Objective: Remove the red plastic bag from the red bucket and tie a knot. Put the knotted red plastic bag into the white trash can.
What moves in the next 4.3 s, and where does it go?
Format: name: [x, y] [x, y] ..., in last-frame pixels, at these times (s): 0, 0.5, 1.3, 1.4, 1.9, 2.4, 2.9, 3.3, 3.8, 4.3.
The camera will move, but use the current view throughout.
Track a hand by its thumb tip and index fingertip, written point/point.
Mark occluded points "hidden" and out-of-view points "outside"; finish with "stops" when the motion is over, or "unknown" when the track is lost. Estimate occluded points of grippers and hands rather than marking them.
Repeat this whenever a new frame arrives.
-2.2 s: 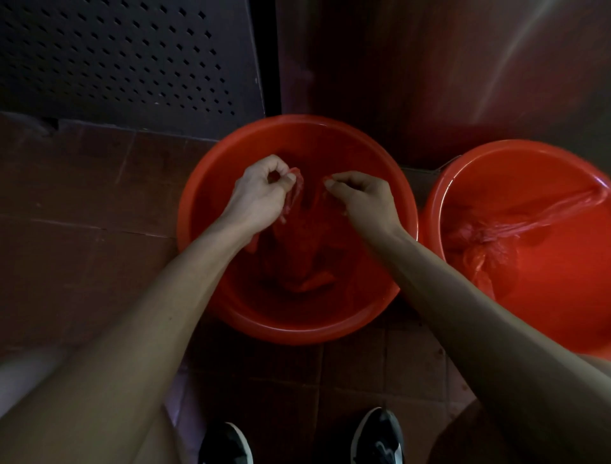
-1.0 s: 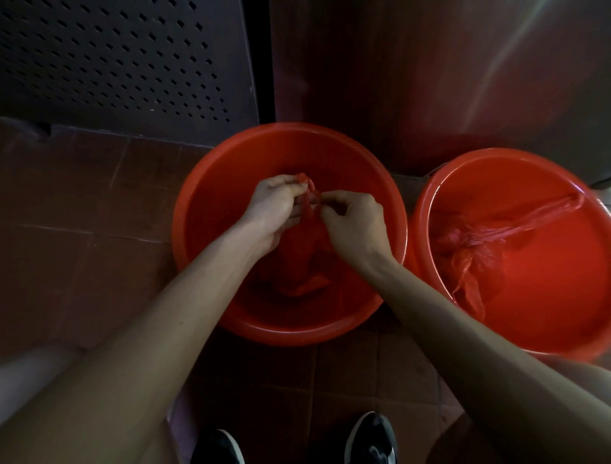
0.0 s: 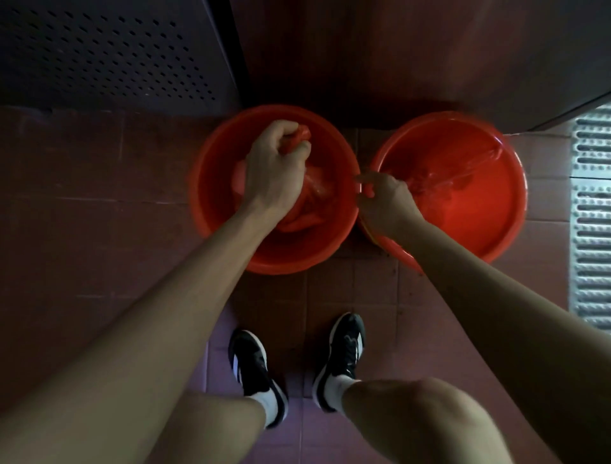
red plastic bag with pink contents: [305, 196] [303, 188] [331, 180] [332, 180] [353, 179] [357, 176] [350, 174] [356, 160] [396, 159] outside
knotted red plastic bag: [434, 191] [434, 191] [427, 195] [429, 195] [434, 193] [431, 194] [439, 195] [445, 190] [500, 181] outside
left hand: [305, 140]/[309, 126] [388, 172]/[391, 157] [397, 192]/[392, 171] [402, 192]/[394, 171] [433, 197]/[410, 171] [429, 193]/[405, 169] [409, 197]/[393, 178] [367, 176]/[362, 165] [383, 149]/[372, 131] unknown
right hand: [363, 194]/[356, 180] [424, 231]/[419, 225] [421, 226]/[409, 225] [433, 219]/[420, 215] [479, 203]/[471, 180] [482, 188]/[482, 168] [495, 210]/[487, 209] [491, 174]/[481, 181] outside/[594, 146] unknown

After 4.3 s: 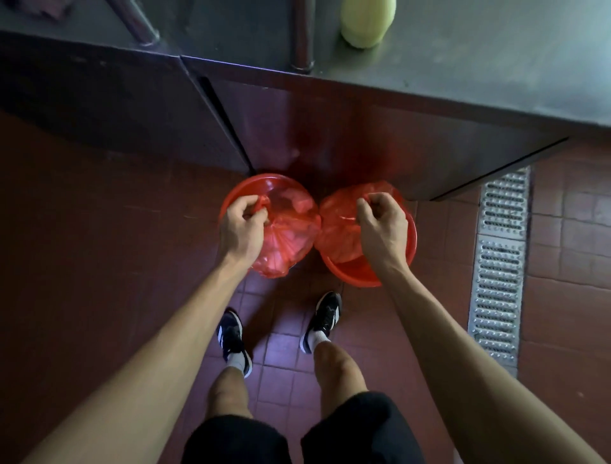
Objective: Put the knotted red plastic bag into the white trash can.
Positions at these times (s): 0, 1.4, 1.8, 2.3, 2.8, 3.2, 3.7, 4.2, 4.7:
red plastic bag with pink contents: [284, 234] outside outside outside outside outside outside outside outside
knotted red plastic bag: [344, 225] outside outside outside outside outside hidden hidden hidden
left hand: [266, 209]/[268, 202] outside outside outside outside outside outside unknown
right hand: [362, 200]/[360, 206] outside outside outside outside outside outside unknown

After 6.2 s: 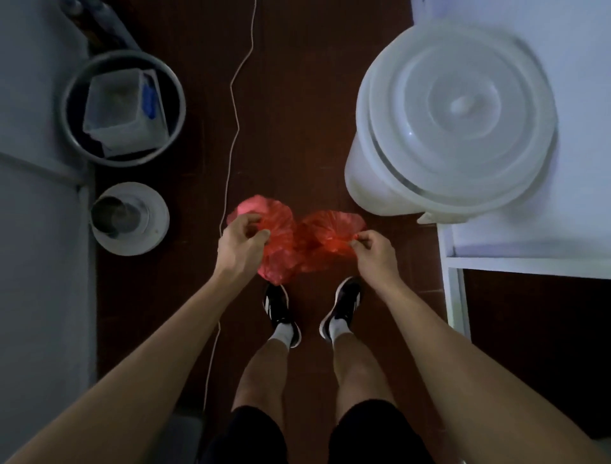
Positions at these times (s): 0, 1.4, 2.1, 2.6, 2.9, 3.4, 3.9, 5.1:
red plastic bag with pink contents: [272, 237] [297, 206] [321, 163] [329, 150] [329, 150] [327, 153] [319, 136] [442, 105]
knotted red plastic bag: [327, 239] [322, 232] [320, 223] stops
white round trash can lid: [462, 110] [462, 110] [462, 110] [458, 109] [454, 114] [455, 129] [466, 199] [481, 252]
left hand: [267, 231]/[263, 221] [281, 167]/[280, 163] [327, 98]/[328, 98] [351, 83]/[350, 83] [349, 89]/[349, 86] [344, 87]/[342, 77] [348, 26]/[354, 10] [540, 15]/[551, 9]
right hand: [354, 240]/[352, 239] [345, 183]/[344, 177] [445, 119]/[453, 105] [453, 111]/[456, 96] [457, 114]/[461, 102] [472, 122]/[472, 112] [483, 187]/[486, 174] [510, 242]/[508, 231]

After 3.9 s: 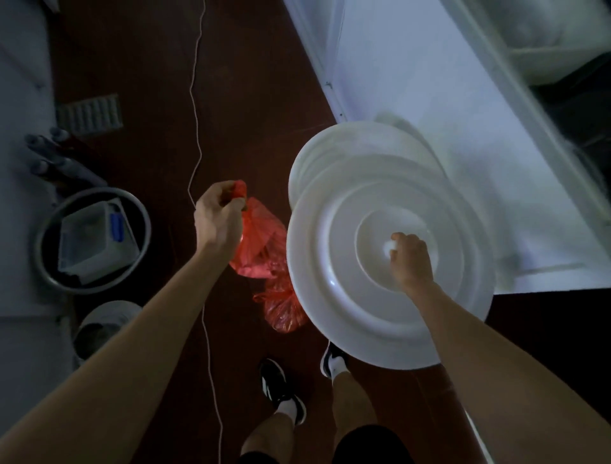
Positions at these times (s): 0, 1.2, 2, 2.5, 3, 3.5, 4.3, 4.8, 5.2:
red plastic bag with pink contents: [260, 241] [349, 191] [344, 235] stops
knotted red plastic bag: [284, 306] [284, 306] [284, 306] [284, 306] [284, 306] [284, 306] [284, 306] [295, 299] [298, 299]
white round trash can lid: [390, 260] [420, 299] [408, 290] [390, 307] [369, 360] [361, 377] [344, 361] [349, 361] [349, 362]
left hand: [241, 200]/[244, 185] [373, 152]/[382, 143] [341, 213]/[344, 208] [288, 256]/[292, 251] [267, 293]/[273, 289] [260, 323]/[265, 313] [262, 301]/[259, 302] [308, 292]/[313, 287] [330, 279]/[328, 272]
right hand: [395, 253]/[395, 241] [432, 290]/[429, 280] [422, 287]/[420, 283] [400, 311]/[400, 302] [376, 366]/[379, 356] [367, 381]/[369, 371] [347, 364]/[350, 355] [353, 364]/[356, 355] [353, 365]/[356, 354]

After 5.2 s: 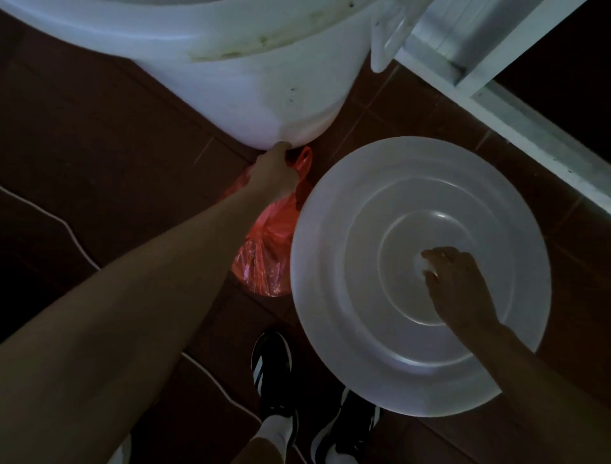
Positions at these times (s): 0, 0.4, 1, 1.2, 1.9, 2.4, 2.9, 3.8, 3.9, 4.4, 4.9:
knotted red plastic bag: [267, 234] [270, 236] [255, 266] [227, 312] hidden hidden hidden hidden hidden hidden hidden
white round trash can lid: [421, 275] [429, 284] [472, 320] [530, 355] hidden hidden hidden outside outside outside outside
left hand: [300, 158]/[290, 151] [297, 181]/[294, 186] [236, 228]/[240, 235] [190, 250]/[198, 262] unknown
right hand: [433, 275]/[428, 255] [440, 284]/[435, 266] [490, 321]/[479, 294] [560, 360]/[539, 322] unknown

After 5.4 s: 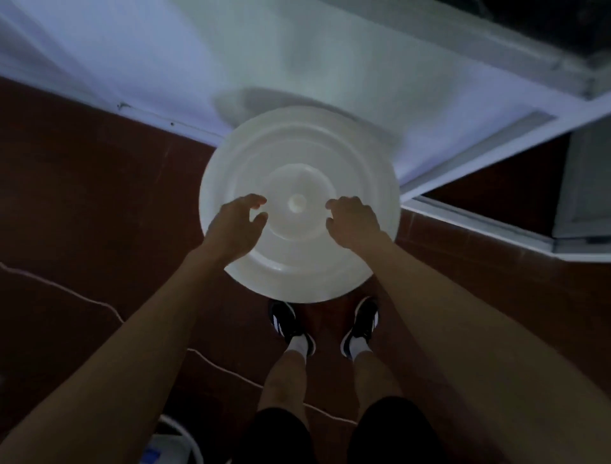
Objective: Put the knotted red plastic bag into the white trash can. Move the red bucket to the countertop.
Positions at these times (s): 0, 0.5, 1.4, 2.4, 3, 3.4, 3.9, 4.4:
left hand: [265, 213]/[265, 199] [495, 226]/[488, 203] outside outside outside outside outside outside
right hand: [332, 214]/[331, 206] [549, 277]/[540, 263] outside outside outside outside outside outside

